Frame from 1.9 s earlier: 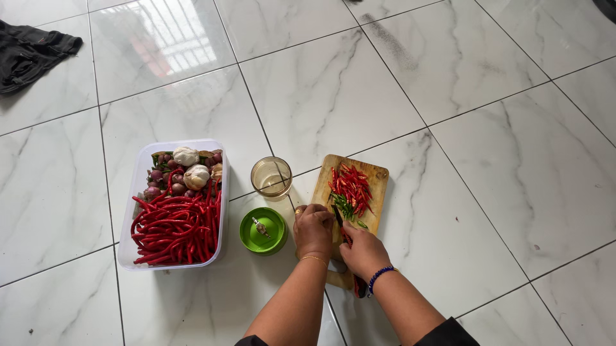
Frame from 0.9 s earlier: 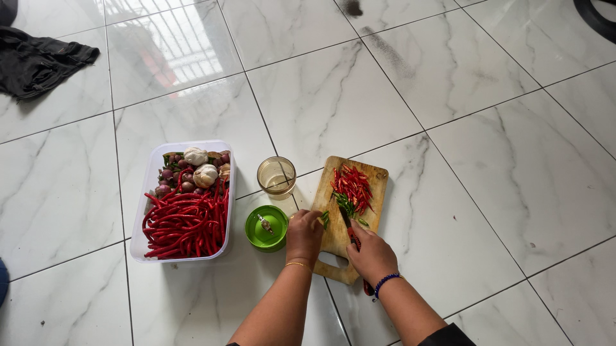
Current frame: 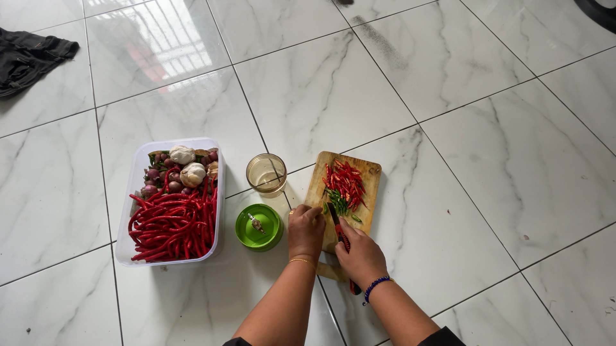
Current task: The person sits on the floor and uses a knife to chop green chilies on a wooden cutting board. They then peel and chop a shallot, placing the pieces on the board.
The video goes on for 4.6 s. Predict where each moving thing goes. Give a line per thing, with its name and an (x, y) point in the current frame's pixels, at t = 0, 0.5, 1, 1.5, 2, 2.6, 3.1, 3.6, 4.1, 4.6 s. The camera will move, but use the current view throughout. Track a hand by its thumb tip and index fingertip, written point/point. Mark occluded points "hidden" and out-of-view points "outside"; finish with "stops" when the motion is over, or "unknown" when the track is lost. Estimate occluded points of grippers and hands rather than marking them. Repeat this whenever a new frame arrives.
right hand: (340, 244)/(341, 217) (338, 245)/(338, 217) (335, 244)/(337, 219) (335, 241)/(338, 218) (335, 241)/(337, 217) (338, 243)/(338, 219) (342, 258)/(344, 234) (340, 242)/(343, 216) (339, 245)/(341, 216) (335, 244)/(336, 217)

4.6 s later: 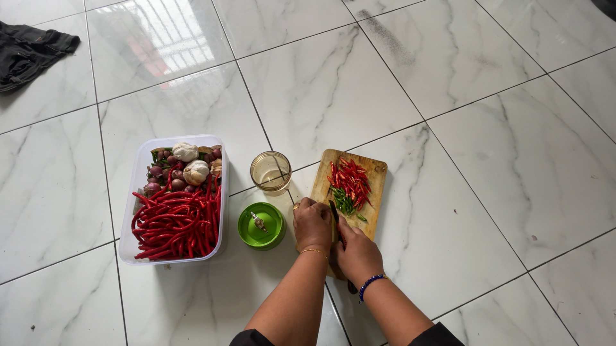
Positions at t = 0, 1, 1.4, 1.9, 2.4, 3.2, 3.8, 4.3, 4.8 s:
red and black utility knife: (341, 239) (344, 246) (349, 246) (341, 241) (337, 237) (337, 234) (345, 245) (336, 241) (276, 215)
left hand: (328, 211)/(328, 209) (324, 211)/(326, 210) (311, 211)/(315, 203) (320, 211)/(321, 205) (323, 208)/(322, 204) (322, 209)/(322, 205) (328, 196)/(331, 193) (255, 159)/(247, 164) (143, 169)/(143, 160)
right hand: (340, 244)/(341, 217) (343, 252)/(343, 227) (344, 248)/(346, 223) (338, 243)/(339, 213) (337, 242)/(336, 214) (338, 243)/(338, 219) (344, 250)/(340, 221) (329, 233)/(331, 217) (269, 213)/(272, 181)

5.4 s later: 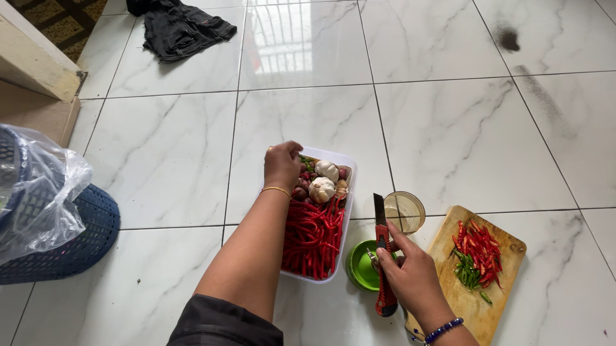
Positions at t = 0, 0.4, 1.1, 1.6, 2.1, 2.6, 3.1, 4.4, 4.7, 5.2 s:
red and black utility knife: (384, 255) (383, 258) (384, 262) (381, 264) (403, 272) (476, 304) (475, 332) (467, 331) (463, 330) (455, 323)
small green chili: hidden hidden hidden hidden (305, 151) (370, 215) (438, 283) stops
left hand: (298, 155)/(302, 148) (311, 169)/(300, 158) (307, 172)/(301, 159) (304, 171)/(305, 165) (309, 159)/(303, 152) (428, 273)/(428, 263) (428, 280)/(436, 267) (442, 289)/(444, 279) stops
right hand: (378, 251)/(387, 220) (378, 255)/(387, 225) (379, 258)/(387, 229) (376, 259)/(383, 230) (398, 266)/(407, 238) (473, 303)/(479, 274) (473, 332)/(473, 299) (465, 335)/(466, 304) (461, 333)/(462, 302) (454, 332)/(457, 302)

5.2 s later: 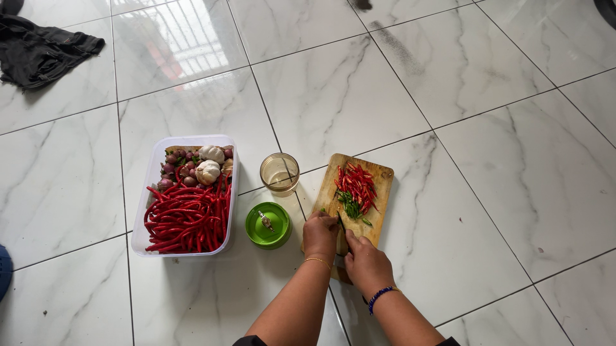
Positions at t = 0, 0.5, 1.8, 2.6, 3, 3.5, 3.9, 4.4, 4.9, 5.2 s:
red and black utility knife: (348, 248) (350, 247) (352, 248) (349, 245) (357, 251) (369, 250) (354, 249) (347, 244) (339, 243) (336, 242)
small green chili: (337, 221) (336, 220) (335, 220) (335, 220) (335, 218) (338, 214) (321, 213) hidden hidden hidden
left hand: (336, 227)/(337, 216) (336, 225)/(336, 215) (334, 222)/(335, 214) (334, 221)/(334, 214) (334, 219)/(334, 214) (333, 219)/(332, 212) (318, 218)/(317, 207) (324, 216)/(322, 209) stops
right hand: (348, 256)/(348, 230) (351, 255)/(349, 230) (348, 249)/(349, 225) (347, 248)/(348, 225) (354, 256)/(354, 232) (367, 249)/(363, 227) (352, 253)/(351, 230) (344, 245)/(345, 222) (337, 249)/(338, 225) (336, 248)/(337, 224)

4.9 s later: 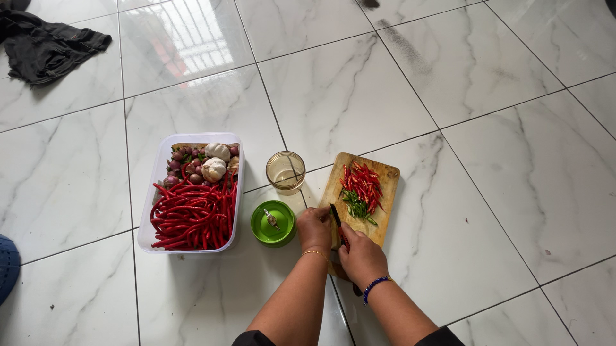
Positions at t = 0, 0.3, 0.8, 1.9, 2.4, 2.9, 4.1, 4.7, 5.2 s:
red and black utility knife: (345, 242) (341, 241) (344, 239) (344, 238) (345, 238) (347, 236) (402, 229) (395, 225) (360, 244)
small green chili: (378, 274) (378, 274) (378, 274) (378, 274) (378, 274) (378, 274) (378, 274) (350, 237) (331, 212)
left hand: (328, 215)/(329, 208) (329, 215)/(328, 208) (333, 212)/(332, 207) (335, 212)/(334, 207) (335, 213)/(334, 208) (333, 212)/(331, 209) (376, 249)/(381, 238) (385, 265)/(387, 262) (331, 216)/(327, 212)
right hand: (343, 248)/(344, 224) (341, 248)/(343, 223) (344, 247)/(346, 221) (345, 245)/(347, 220) (344, 244)/(346, 219) (346, 246)/(345, 222) (400, 224)/(399, 200) (391, 219)/(395, 195) (356, 246)/(355, 220)

